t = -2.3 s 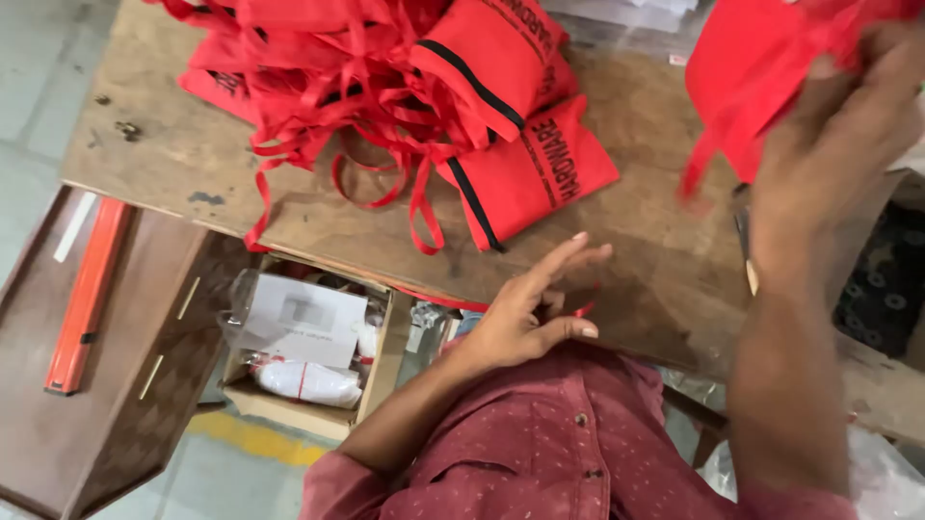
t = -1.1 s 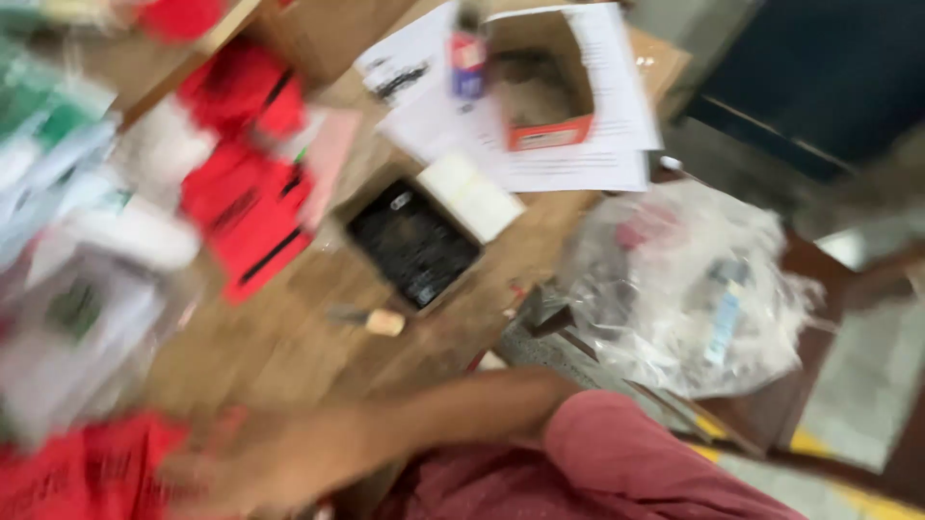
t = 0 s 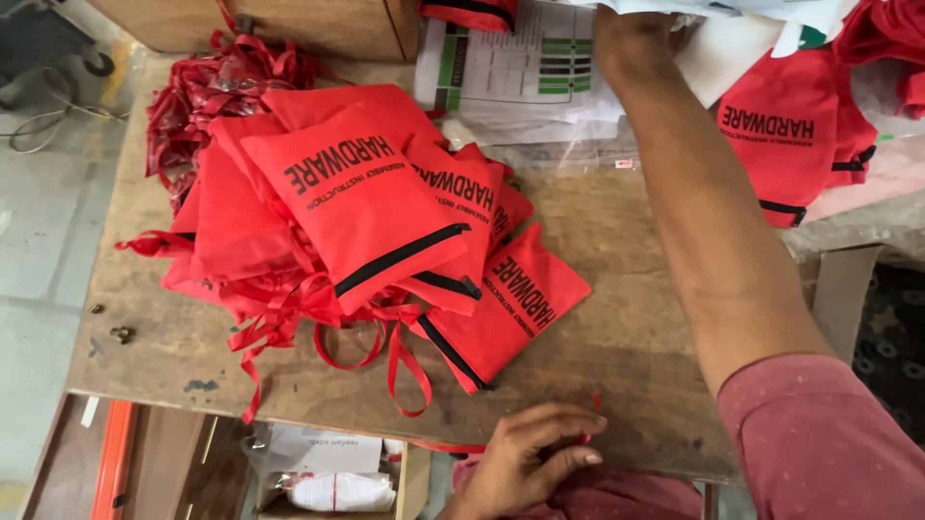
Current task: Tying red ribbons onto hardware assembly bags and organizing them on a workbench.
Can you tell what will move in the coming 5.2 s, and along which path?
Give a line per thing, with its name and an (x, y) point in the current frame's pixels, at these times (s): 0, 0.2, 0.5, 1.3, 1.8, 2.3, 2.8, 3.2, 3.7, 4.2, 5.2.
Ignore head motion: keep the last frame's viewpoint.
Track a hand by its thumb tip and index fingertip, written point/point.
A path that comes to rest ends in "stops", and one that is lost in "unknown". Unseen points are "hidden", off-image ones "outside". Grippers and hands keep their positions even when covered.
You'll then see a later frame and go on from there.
red hardware zipper bag: hidden hidden (656, 28) (676, 356) stops
red ribbon strip: (465, 449) (467, 443) (473, 445) (483, 467) (548, 485) (517, 491) (526, 492) (632, 516) outside (632, 519) (620, 488)
left hand: (595, 457)/(596, 429) (597, 459)/(600, 430) (605, 451)/(604, 423) (596, 438)/(600, 412) (671, 503)/(688, 465) (667, 514)/(694, 505) (658, 491)/(647, 478) (648, 479)/(648, 450) (655, 500)/(651, 487) (655, 493)/(649, 480) (625, 421)/(604, 434)
right hand: (621, 30)/(622, 10) (608, 27)/(608, 12) (592, 43)/(592, 21) (662, 425)/(661, 397) (694, 474)/(674, 454) (652, 501)/(651, 453) (651, 505)/(665, 466) (659, 488)/(652, 472) (660, 500)/(650, 479) (659, 495)/(656, 483) (675, 462)/(663, 450)

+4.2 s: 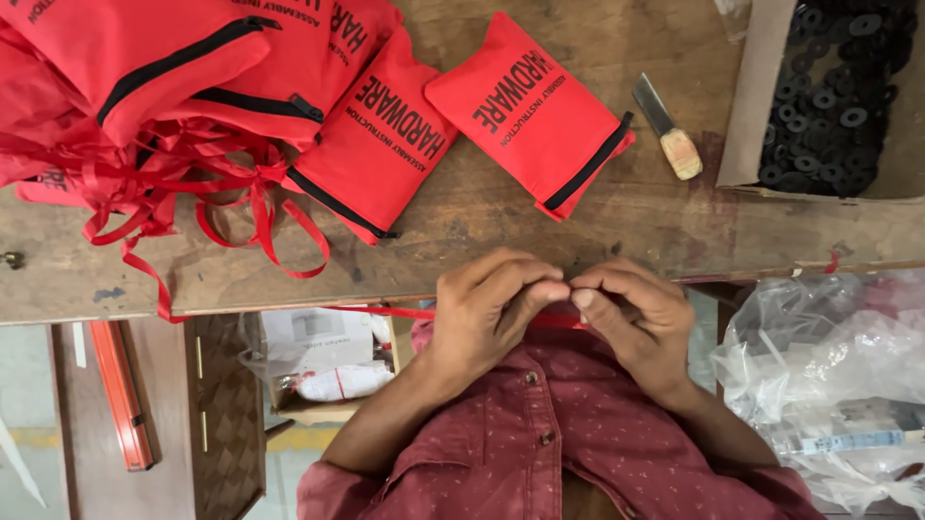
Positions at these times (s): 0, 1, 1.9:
red ribbon strip: (549, 321) (540, 295) (582, 228)
left hand: (564, 287)/(554, 274) (530, 223)/(515, 245) (548, 237)/(558, 207)
right hand: (584, 295)/(581, 285) (599, 259)/(589, 252) (604, 187)/(587, 179)

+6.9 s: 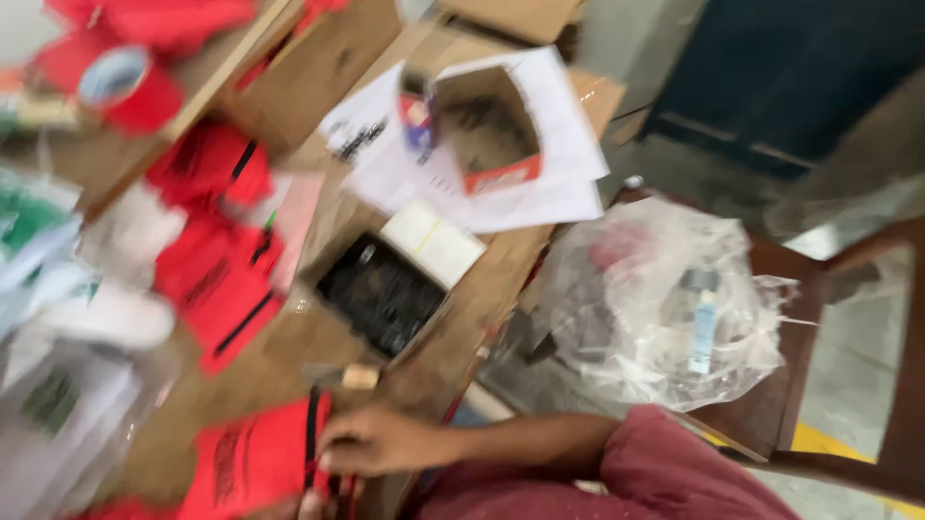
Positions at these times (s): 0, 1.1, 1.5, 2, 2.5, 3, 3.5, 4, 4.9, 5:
red hardware zipper bag: (260, 459) outside outside (280, 519) (278, 519) (280, 518) outside stops
left hand: (310, 492)/(317, 494) outside outside outside outside outside outside outside outside outside
right hand: (326, 464)/(321, 462) outside outside outside outside outside outside outside outside/(352, 507) outside/(348, 507)

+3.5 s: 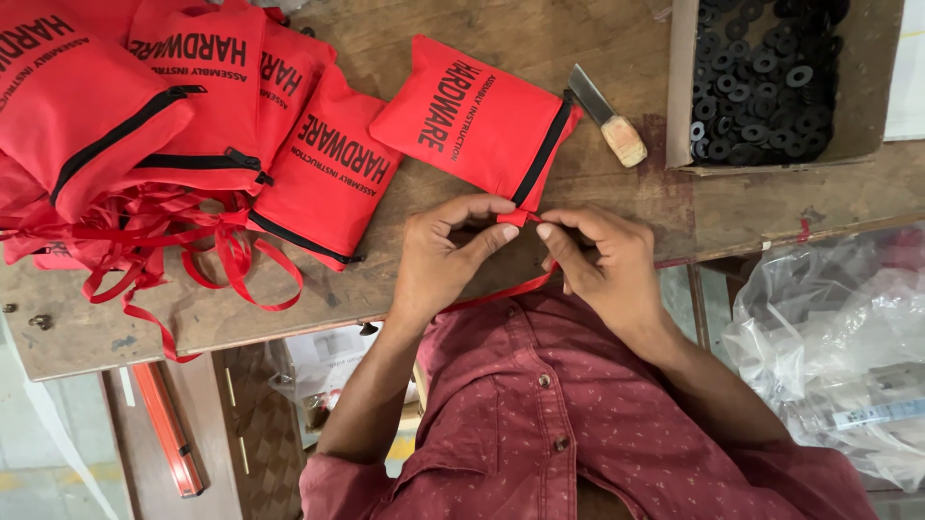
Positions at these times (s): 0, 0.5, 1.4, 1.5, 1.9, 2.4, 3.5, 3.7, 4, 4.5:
red hardware zipper bag: (477, 124) (477, 126) (473, 128) (472, 129) (471, 131) (469, 133) (497, 120) (512, 113) (510, 117) (518, 114)
red ribbon strip: (503, 293) (516, 292) (525, 285) (524, 284) (518, 298) (535, 278) (542, 271) (547, 271) (554, 270) (543, 276)
right hand: (544, 231)/(542, 220) (535, 236)/(534, 220) (539, 234)/(547, 189) (538, 233)/(544, 185) (533, 241)/(538, 173) (534, 247)/(538, 231) (548, 236)/(563, 183) (554, 238)/(570, 192) (556, 245)/(561, 221) (564, 241)/(562, 214)

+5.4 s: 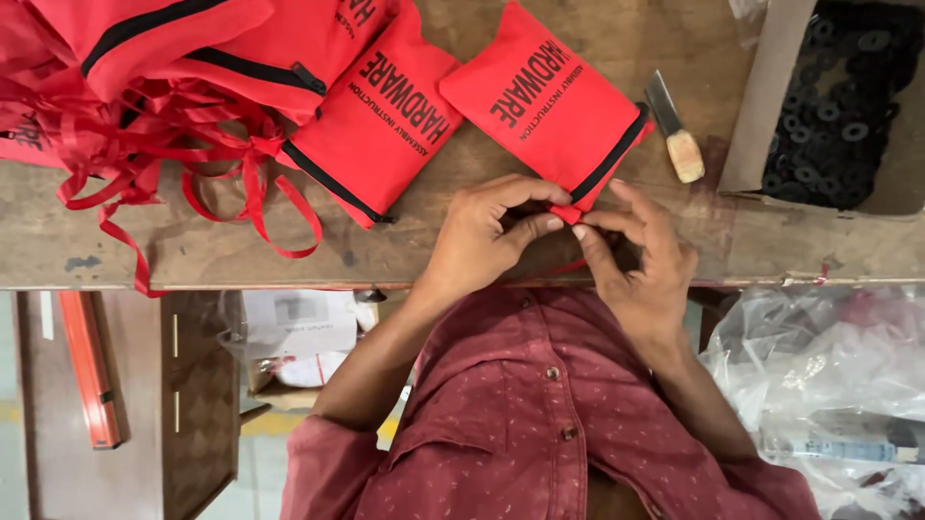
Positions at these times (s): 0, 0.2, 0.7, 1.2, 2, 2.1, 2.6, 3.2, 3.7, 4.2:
red hardware zipper bag: (546, 107) (549, 105) (555, 106) (548, 112) (547, 104) (549, 109) (546, 106) (490, 204) (502, 176) (595, 286)
red ribbon strip: (564, 269) (561, 270) (547, 201) (545, 285) (428, 294) (425, 295) (393, 302) (336, 336) (333, 352) (332, 356)
left hand: (557, 222)/(562, 194) (559, 220)/(562, 189) (541, 206)/(544, 194) (554, 236)/(553, 223) (561, 243)/(567, 233) (565, 250)/(568, 239) (542, 232)/(563, 217) (500, 249)/(532, 239) (535, 245)/(562, 208) (564, 278)/(555, 252)
right hand: (583, 229)/(620, 182) (582, 226)/(621, 179) (583, 225)/(618, 177) (571, 235)/(565, 203) (583, 199)/(587, 174) (587, 197)/(590, 173) (633, 163)/(606, 151) (600, 208)/(620, 194) (603, 261)/(578, 253) (579, 219)/(572, 196)

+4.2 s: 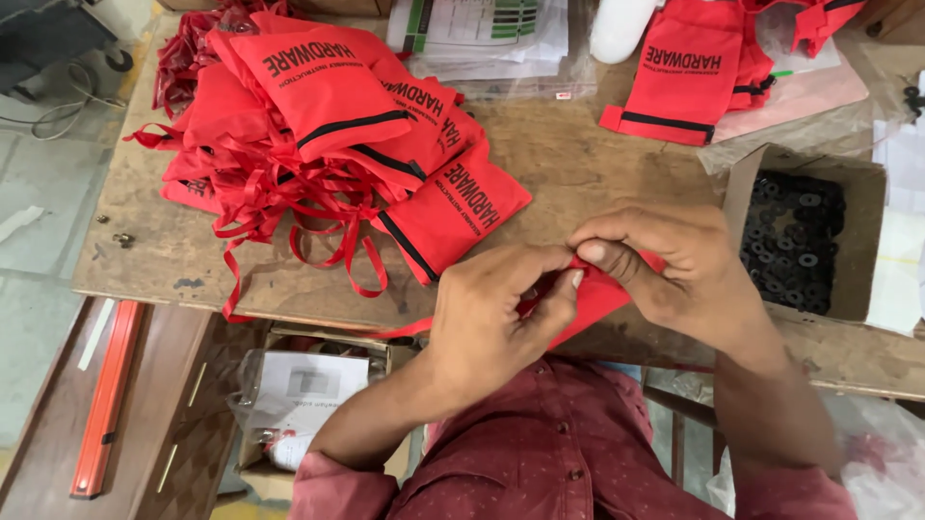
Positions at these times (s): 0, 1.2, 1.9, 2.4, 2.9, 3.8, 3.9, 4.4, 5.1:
red hardware zipper bag: (596, 293) (612, 249) (605, 241) (609, 271) (595, 282) (605, 276) (623, 262) (605, 247) (603, 271)
red ribbon strip: (412, 328) (426, 333) (423, 331) (433, 312) (434, 317) (446, 330) (440, 334) (440, 336) (443, 315)
left hand: (576, 285)/(571, 266) (576, 278)/(594, 269) (566, 274)/(588, 280) (585, 295)/(594, 276) (596, 294)/(594, 276) (595, 292)/(596, 287) (589, 287)/(600, 286) (598, 294)/(598, 285) (613, 311)/(610, 297)
right hand: (585, 253)/(582, 237) (597, 294)/(614, 265) (606, 294)/(613, 279) (617, 291)/(628, 265) (610, 288)/(627, 259) (610, 284)/(625, 269) (617, 287)/(635, 273) (654, 276)/(668, 272) (634, 306)/(618, 249)

